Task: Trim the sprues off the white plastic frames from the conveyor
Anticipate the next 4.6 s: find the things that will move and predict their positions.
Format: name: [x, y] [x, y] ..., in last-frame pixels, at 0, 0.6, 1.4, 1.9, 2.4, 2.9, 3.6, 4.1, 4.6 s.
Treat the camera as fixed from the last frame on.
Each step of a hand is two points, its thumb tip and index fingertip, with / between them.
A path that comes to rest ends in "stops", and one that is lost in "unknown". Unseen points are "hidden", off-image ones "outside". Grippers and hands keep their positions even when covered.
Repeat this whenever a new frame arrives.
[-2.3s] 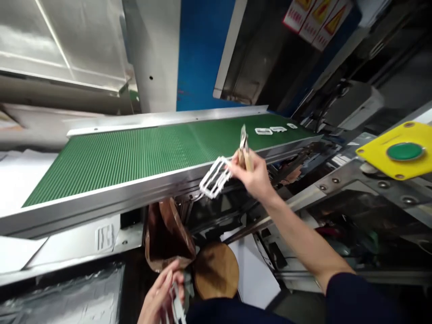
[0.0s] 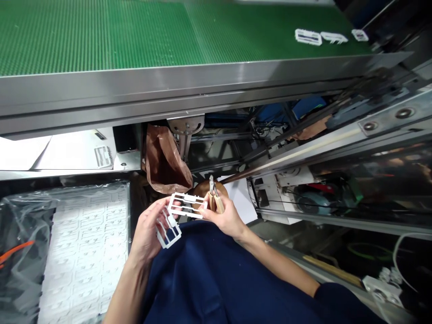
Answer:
wooden-handled cutting pliers: [215, 195] [213, 197] [212, 199] [212, 199] [211, 201] [209, 205] [200, 223] [212, 229] [211, 230]
white plastic frame: [188, 206] [187, 209] [186, 211] [186, 212] [185, 214] [184, 218] [189, 241] [197, 246] [199, 247]
stack of white plastic frames: hidden [159, 229] [161, 228] [163, 229] [153, 217] [154, 219] hidden hidden hidden
right hand: [201, 212]/[206, 204] [200, 215]/[205, 205] [199, 218]/[203, 206] [199, 220]/[202, 201] [200, 222]/[201, 203] [197, 227]/[197, 207] [199, 238]/[196, 230] [232, 228]/[217, 219] [232, 227]/[222, 218]

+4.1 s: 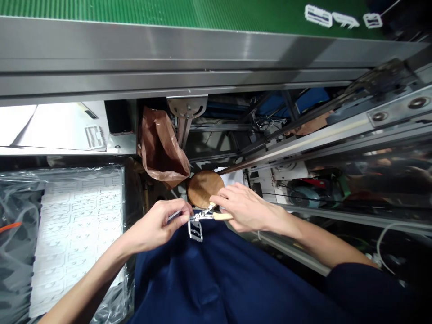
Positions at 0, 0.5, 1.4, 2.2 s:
wooden-handled cutting pliers: [211, 214] [210, 214] [222, 196] [213, 197]
white plastic frame: [195, 229] [197, 230] [191, 218] [181, 216]
left hand: [190, 215]/[188, 222] [194, 216]/[191, 222] [190, 201]/[197, 195] [178, 193]/[195, 194]
right hand: [231, 214]/[216, 204] [232, 212]/[222, 203] [228, 201]/[225, 195] [222, 199]/[217, 194]

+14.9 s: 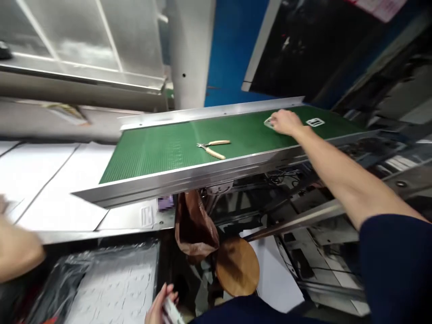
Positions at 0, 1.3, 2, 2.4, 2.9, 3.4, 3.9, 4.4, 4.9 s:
wooden-handled cutting pliers: [213, 148] [209, 147] [237, 142] [218, 248] [217, 257] [222, 287] [235, 297] [230, 297] [229, 298]
white plastic frame: [271, 122] [167, 316] [178, 304] [195, 295] [207, 298] outside outside stops
stack of white plastic frames: [172, 311] outside outside outside outside [187, 323] [199, 320] stops
left hand: [170, 283]/[173, 285] outside/[149, 323] [162, 315]/[161, 313] [179, 304]/[178, 304] [188, 298]/[189, 302] [205, 307]/[206, 317] [215, 316]/outside [212, 312]/outside [211, 311]/outside
right hand: [267, 112]/[268, 117] [214, 155]/[225, 144] [254, 173]/[225, 184] [215, 270]/[221, 269] [217, 285]/[219, 277] [220, 318]/[221, 306] [249, 305]/[232, 280] [246, 301]/[235, 279] [241, 300]/[237, 283]

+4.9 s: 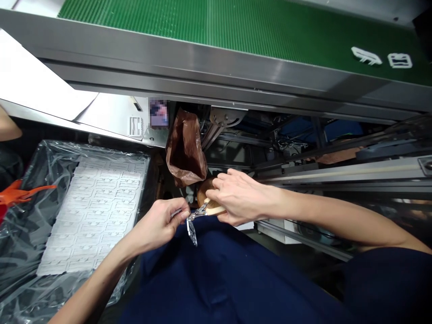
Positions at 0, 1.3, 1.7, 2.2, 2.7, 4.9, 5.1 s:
wooden-handled cutting pliers: [206, 209] [213, 201] [212, 203] [215, 193] [201, 184] [402, 106] outside
white plastic frame: [192, 230] [180, 222] [178, 224] [178, 223] [189, 214] hidden hidden
stack of white plastic frames: [177, 213] [173, 239] [171, 241] [170, 241] [177, 230] hidden hidden
left hand: [188, 212]/[186, 221] [180, 200]/[197, 199] [180, 203]/[196, 201] [178, 202]/[193, 200] [185, 196]/[193, 190] unknown
right hand: [218, 212]/[218, 201] [218, 209]/[217, 197] [216, 210]/[218, 200] [214, 201]/[219, 203] [197, 196]/[201, 193] [401, 116]/[414, 101] [421, 46]/[424, 40]

